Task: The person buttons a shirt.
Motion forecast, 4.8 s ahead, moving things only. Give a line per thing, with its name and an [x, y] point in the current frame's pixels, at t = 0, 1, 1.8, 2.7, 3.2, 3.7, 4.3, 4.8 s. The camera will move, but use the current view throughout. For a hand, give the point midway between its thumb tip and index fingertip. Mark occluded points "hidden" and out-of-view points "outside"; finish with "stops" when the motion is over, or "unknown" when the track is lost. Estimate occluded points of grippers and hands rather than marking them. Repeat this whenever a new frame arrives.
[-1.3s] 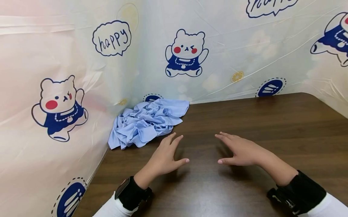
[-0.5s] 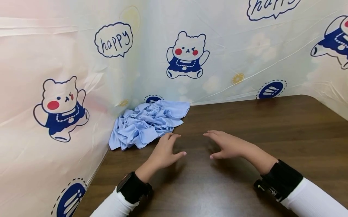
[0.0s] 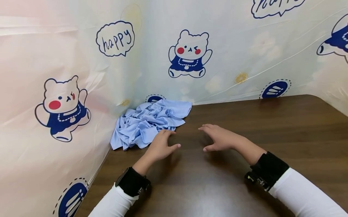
light blue short-sleeved shirt: [151, 123] [151, 123] [153, 121] [157, 124] [168, 126] [184, 126] [202, 127] [213, 124]
left hand: [172, 140] [142, 112] [145, 126] [152, 133] [163, 135] [178, 137] [194, 138] unknown
right hand: [196, 139] [173, 128] [156, 130] [165, 136] [177, 141] [192, 146] [207, 150] [212, 151]

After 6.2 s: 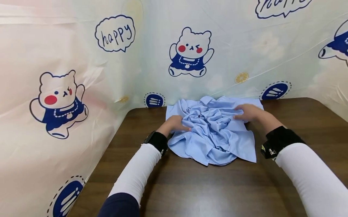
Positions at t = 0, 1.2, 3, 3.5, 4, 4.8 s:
light blue short-sleeved shirt: [211, 128] [214, 129] [217, 144] [216, 144] [215, 143] [213, 130]
left hand: [181, 126] [173, 124] [178, 150] [181, 135] [172, 133] [160, 116]
right hand: [229, 115] [242, 124] unknown

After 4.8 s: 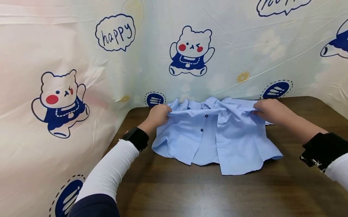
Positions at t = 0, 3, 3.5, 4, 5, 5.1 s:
left hand: [161, 115] [155, 135] [157, 122] [187, 109] [193, 114] [194, 118]

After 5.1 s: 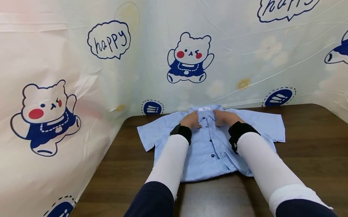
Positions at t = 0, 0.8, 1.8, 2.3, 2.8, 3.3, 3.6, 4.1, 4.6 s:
light blue short-sleeved shirt: [211, 142] [212, 142] [212, 152] stops
left hand: [194, 127] [177, 148] [175, 155] [191, 125] [197, 125] [200, 121] stops

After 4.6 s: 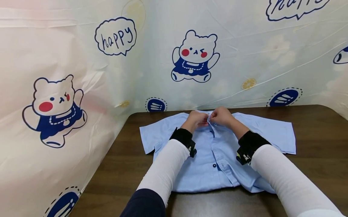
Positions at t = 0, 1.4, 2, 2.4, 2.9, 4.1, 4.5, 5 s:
left hand: [203, 117] [204, 118] [194, 124] [187, 137] [187, 136] [203, 129] stops
right hand: [206, 120] [208, 119] [215, 122] [224, 135] [216, 128] [213, 128] [211, 129] [209, 128]

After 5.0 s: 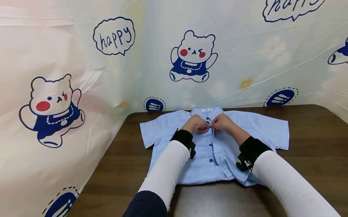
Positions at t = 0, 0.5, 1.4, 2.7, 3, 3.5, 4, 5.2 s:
left hand: [204, 127] [204, 128] [201, 125] [200, 130] [190, 151] [188, 148] [188, 148] [200, 139]
right hand: [207, 127] [207, 127] [206, 129] [214, 131] [228, 148] [226, 144] unknown

